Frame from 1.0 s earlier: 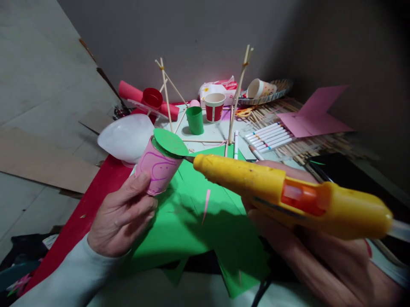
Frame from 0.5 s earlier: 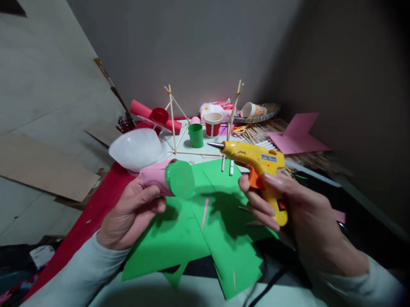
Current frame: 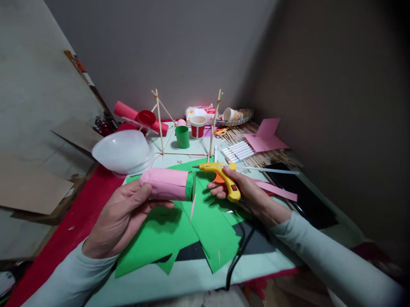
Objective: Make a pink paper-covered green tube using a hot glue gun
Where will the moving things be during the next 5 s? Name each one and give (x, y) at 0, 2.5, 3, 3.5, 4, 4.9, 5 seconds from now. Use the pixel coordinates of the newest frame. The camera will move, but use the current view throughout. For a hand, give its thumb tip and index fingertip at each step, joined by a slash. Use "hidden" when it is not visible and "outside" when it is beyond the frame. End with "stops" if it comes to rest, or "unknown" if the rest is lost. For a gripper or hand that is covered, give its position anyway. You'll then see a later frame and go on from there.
pink paper-covered green tube: (168, 184) (178, 203) (177, 204) (168, 194) (167, 193) (169, 189) (168, 190)
right hand: (221, 170)/(209, 174) (188, 254)/(207, 193) (190, 258)/(198, 201) (206, 234)/(199, 205) (198, 204)/(185, 187) (172, 195)/(169, 188) (172, 194)/(172, 193)

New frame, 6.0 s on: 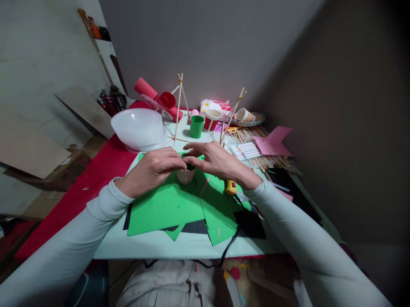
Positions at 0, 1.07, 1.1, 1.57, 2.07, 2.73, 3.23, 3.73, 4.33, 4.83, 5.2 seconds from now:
pink paper-covered green tube: (186, 171) (182, 168) (182, 167) (213, 125) (209, 126) (201, 129) (174, 146) (174, 142) (173, 145) (188, 157) (188, 160)
small green paper scrap: hidden hidden hidden hidden hidden hidden (184, 172) (188, 166) (255, 208) hidden hidden
left hand: (181, 165)/(186, 171) (187, 176)/(184, 142) (187, 176)/(183, 141) (180, 155)/(169, 129) (179, 159)/(178, 139) (182, 151)/(182, 141) (183, 158)/(185, 142) (184, 152)/(184, 144) (177, 152)/(183, 144) (197, 169)/(193, 153) (191, 172)/(189, 159)
right hand: (188, 158)/(183, 151) (182, 168)/(182, 162) (181, 170)/(183, 167) (210, 123)/(211, 121) unknown

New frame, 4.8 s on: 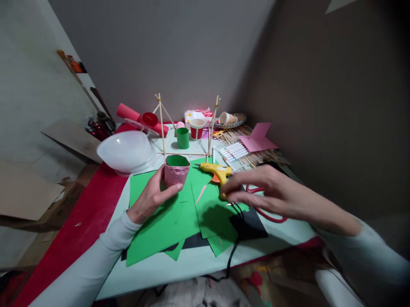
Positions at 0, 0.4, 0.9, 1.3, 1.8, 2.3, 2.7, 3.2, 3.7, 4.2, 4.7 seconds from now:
pink paper-covered green tube: (176, 171) (177, 175) (178, 185) (181, 189) (179, 186) (177, 181) (180, 180) (180, 181) (179, 184) (202, 139) (198, 139)
left hand: (186, 182)/(182, 166) (183, 185)/(179, 173) (177, 182)/(181, 182) (174, 182)/(179, 190) (168, 183)/(176, 191) (165, 182)/(169, 194) (169, 182)/(174, 189) (170, 184)/(176, 180) (175, 186)/(175, 190) (166, 170)/(172, 163) (174, 181)/(180, 179)
right hand: (229, 201)/(222, 202) (180, 173)/(181, 172) (184, 181)/(182, 185) (186, 186)/(184, 189) (186, 187)/(186, 191) (181, 188)/(184, 192) (181, 185)/(179, 186) (181, 181)/(185, 189) (184, 180)/(183, 187) (204, 136)/(204, 136) (194, 142)/(193, 136)

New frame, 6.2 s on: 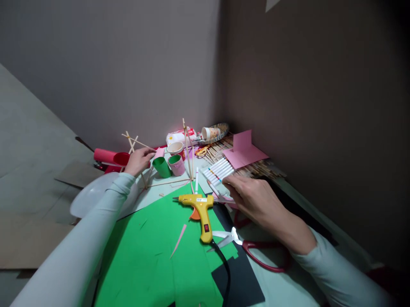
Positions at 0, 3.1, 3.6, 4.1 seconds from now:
right hand: (231, 189)/(227, 192) (234, 186)/(227, 185) (236, 228)/(235, 227) (213, 254)/(202, 241)

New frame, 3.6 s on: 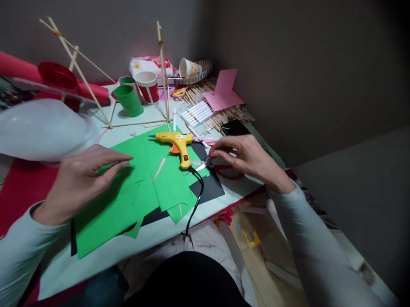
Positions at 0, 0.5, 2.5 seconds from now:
narrow cut green paper sheet: (168, 177) (168, 177) (43, 125)
left hand: (126, 163)/(133, 162) (154, 202)/(168, 197) (73, 153)/(71, 146)
right hand: (213, 153)/(211, 154) (192, 174)/(182, 168) (187, 143)/(177, 143)

